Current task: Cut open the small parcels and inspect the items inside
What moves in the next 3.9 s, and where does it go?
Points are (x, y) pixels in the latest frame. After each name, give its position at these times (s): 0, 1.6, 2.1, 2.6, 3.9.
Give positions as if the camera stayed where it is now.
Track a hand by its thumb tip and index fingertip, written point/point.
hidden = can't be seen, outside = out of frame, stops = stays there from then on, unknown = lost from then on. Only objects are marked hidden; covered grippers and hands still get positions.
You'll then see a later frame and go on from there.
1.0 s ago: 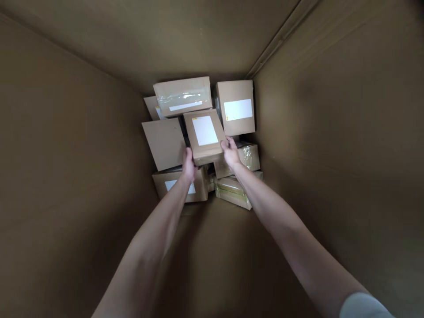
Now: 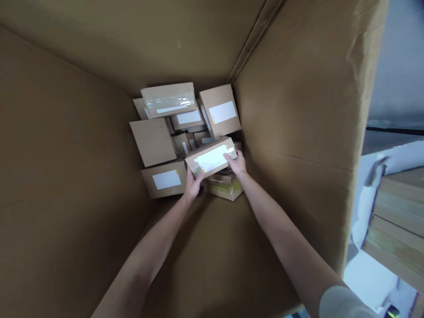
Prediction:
small cardboard parcel with white labels: (211, 159) outside outside outside outside
left hand: (205, 173)/(195, 161) outside unknown
right hand: (224, 155)/(232, 149) outside outside outside outside

